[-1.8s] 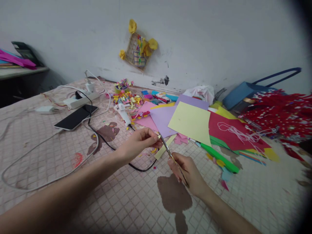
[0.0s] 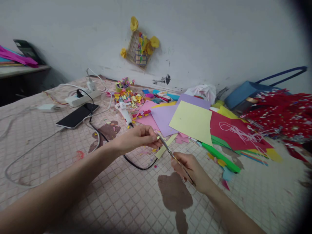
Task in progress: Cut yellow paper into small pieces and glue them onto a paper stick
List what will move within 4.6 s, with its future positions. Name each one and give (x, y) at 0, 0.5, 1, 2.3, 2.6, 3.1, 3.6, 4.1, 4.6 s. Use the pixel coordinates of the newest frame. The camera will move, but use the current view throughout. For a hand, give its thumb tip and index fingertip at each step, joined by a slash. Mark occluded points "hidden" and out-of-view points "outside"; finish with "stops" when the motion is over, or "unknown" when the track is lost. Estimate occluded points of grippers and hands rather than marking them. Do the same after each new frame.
gold-handled scissors: (173, 156) (173, 157) (174, 158) (186, 139) stops
small pale yellow paper piece: (158, 138) (157, 139) (156, 142) (145, 119) (147, 122) (152, 127) (164, 152) (166, 155) (168, 150)
left hand: (158, 139)/(155, 140) (157, 141)/(154, 141) (156, 144)/(153, 142) (146, 120)/(143, 122) (148, 123)/(145, 125) (153, 127)/(150, 131) (164, 152)/(165, 158) (165, 151)/(166, 157) (170, 150)/(166, 154)
right hand: (171, 160)/(180, 171) (172, 162)/(180, 174) (174, 164)/(183, 174) (187, 145)/(189, 144) (187, 143)/(189, 144) (183, 142)/(180, 142) (166, 152)/(167, 156) (168, 153)/(170, 159) (172, 149)/(171, 155)

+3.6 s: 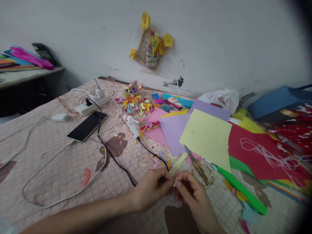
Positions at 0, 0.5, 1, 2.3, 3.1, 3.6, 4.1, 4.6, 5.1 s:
gold-handled scissors: (197, 165) (197, 165) (197, 165) (201, 159) (189, 185) (188, 189) stops
small pale yellow paper piece: (174, 183) (176, 186) (179, 181) (171, 167) (166, 165) (166, 169) stops
left hand: (174, 184)/(174, 190) (175, 183)/(176, 188) (181, 184)/(176, 186) (173, 169)/(168, 169) (168, 166)/(163, 167) (168, 171)/(164, 171) stops
right hand: (176, 183)/(177, 187) (178, 184)/(180, 191) (183, 182)/(181, 187) (205, 166)/(205, 165) (194, 198)/(195, 202) (194, 200)/(197, 207) (193, 201)/(197, 209) stops

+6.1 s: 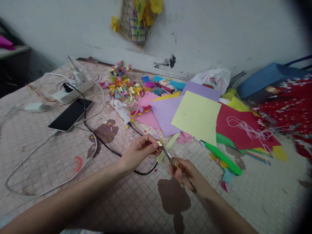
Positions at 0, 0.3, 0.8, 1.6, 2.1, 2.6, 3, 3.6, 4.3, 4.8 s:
gold-handled scissors: (173, 163) (172, 163) (172, 164) (172, 164) (172, 164) (173, 164) (184, 152) (189, 143) stops
small pale yellow paper piece: (159, 144) (159, 143) (159, 143) (159, 143) (159, 144) (159, 144) (160, 145) (161, 149) (164, 156) (167, 159)
left hand: (159, 145)/(157, 147) (158, 143)/(156, 146) (159, 144)/(157, 147) (158, 144)/(157, 147) (159, 144)/(157, 147) (159, 144)/(157, 147) (159, 146)/(158, 149) (162, 150)/(159, 152) (163, 157)/(161, 160) (166, 161)/(166, 163)
right hand: (177, 171)/(174, 176) (175, 170)/(173, 177) (172, 169)/(172, 177) (170, 169)/(174, 177) (169, 169)/(175, 177) (169, 169)/(175, 178) (181, 156)/(181, 164) (189, 150)/(192, 147) (167, 163)/(164, 164) (170, 161)/(170, 165)

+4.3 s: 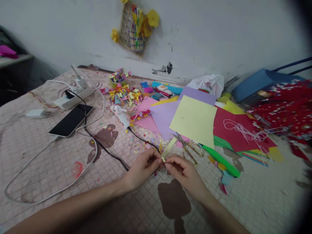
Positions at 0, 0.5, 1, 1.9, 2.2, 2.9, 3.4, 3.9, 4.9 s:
small pale yellow paper piece: (163, 159) (166, 162) (166, 162) (164, 165) (160, 166) (151, 164) (145, 162) (145, 163) (154, 151)
left hand: (162, 160)/(161, 163) (165, 164)/(165, 166) (166, 164)/(164, 166) (160, 219)/(159, 224) unknown
right hand: (167, 166)/(164, 167) (170, 164)/(169, 168) (170, 162)/(168, 167) (166, 165)/(168, 170) (164, 167)/(165, 172) (151, 162)/(150, 165) (150, 161)/(148, 162) (152, 159)/(150, 161) (157, 152)/(158, 154)

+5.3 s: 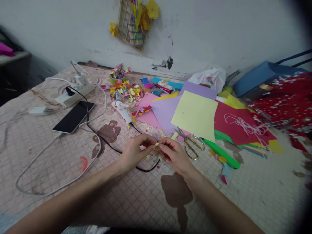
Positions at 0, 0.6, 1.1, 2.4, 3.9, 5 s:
red paper stick with colorful decorations: (142, 110) (142, 110) (142, 110) (142, 110) (142, 110) (154, 116)
left hand: (155, 146)/(157, 144) (155, 146)/(157, 144) (155, 146)/(158, 144) (155, 148)/(154, 148) (144, 149)/(144, 150) (141, 143)/(142, 145)
right hand: (160, 144)/(160, 148) (159, 146)/(158, 148) (159, 146)/(159, 149) (158, 146)/(157, 150) (160, 125)/(159, 127) (164, 117)/(162, 116)

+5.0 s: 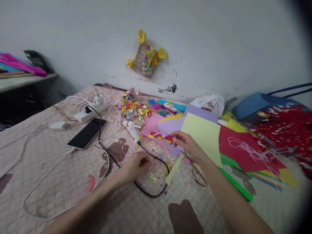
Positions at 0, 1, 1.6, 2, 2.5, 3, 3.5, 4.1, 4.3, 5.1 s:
red paper stick with colorful decorations: (163, 137) (154, 156) (152, 158) (144, 154) (139, 159) (137, 157) (137, 157) (139, 159) (139, 161) (145, 159)
white hot glue gun: (132, 130) (132, 130) (132, 130) (132, 130) (132, 130) (132, 130) (132, 128) (181, 125) (189, 135) (182, 147)
left hand: (150, 164)/(150, 166) (151, 158)/(152, 156) (150, 155)/(152, 155) (143, 161)/(143, 157) (135, 164)/(137, 160) (133, 162)/(134, 155) (133, 163)/(135, 156) (136, 165)/(137, 157) (138, 167)/(140, 158) (148, 166)/(149, 167)
right hand: (173, 139)/(170, 137) (168, 147)/(162, 149) (165, 151)/(163, 149) (160, 153)/(157, 151) (161, 162)/(158, 161) (160, 160)/(158, 160) (129, 136)/(134, 134) (177, 134)/(176, 136) (186, 145)/(184, 146) (181, 157)/(181, 166)

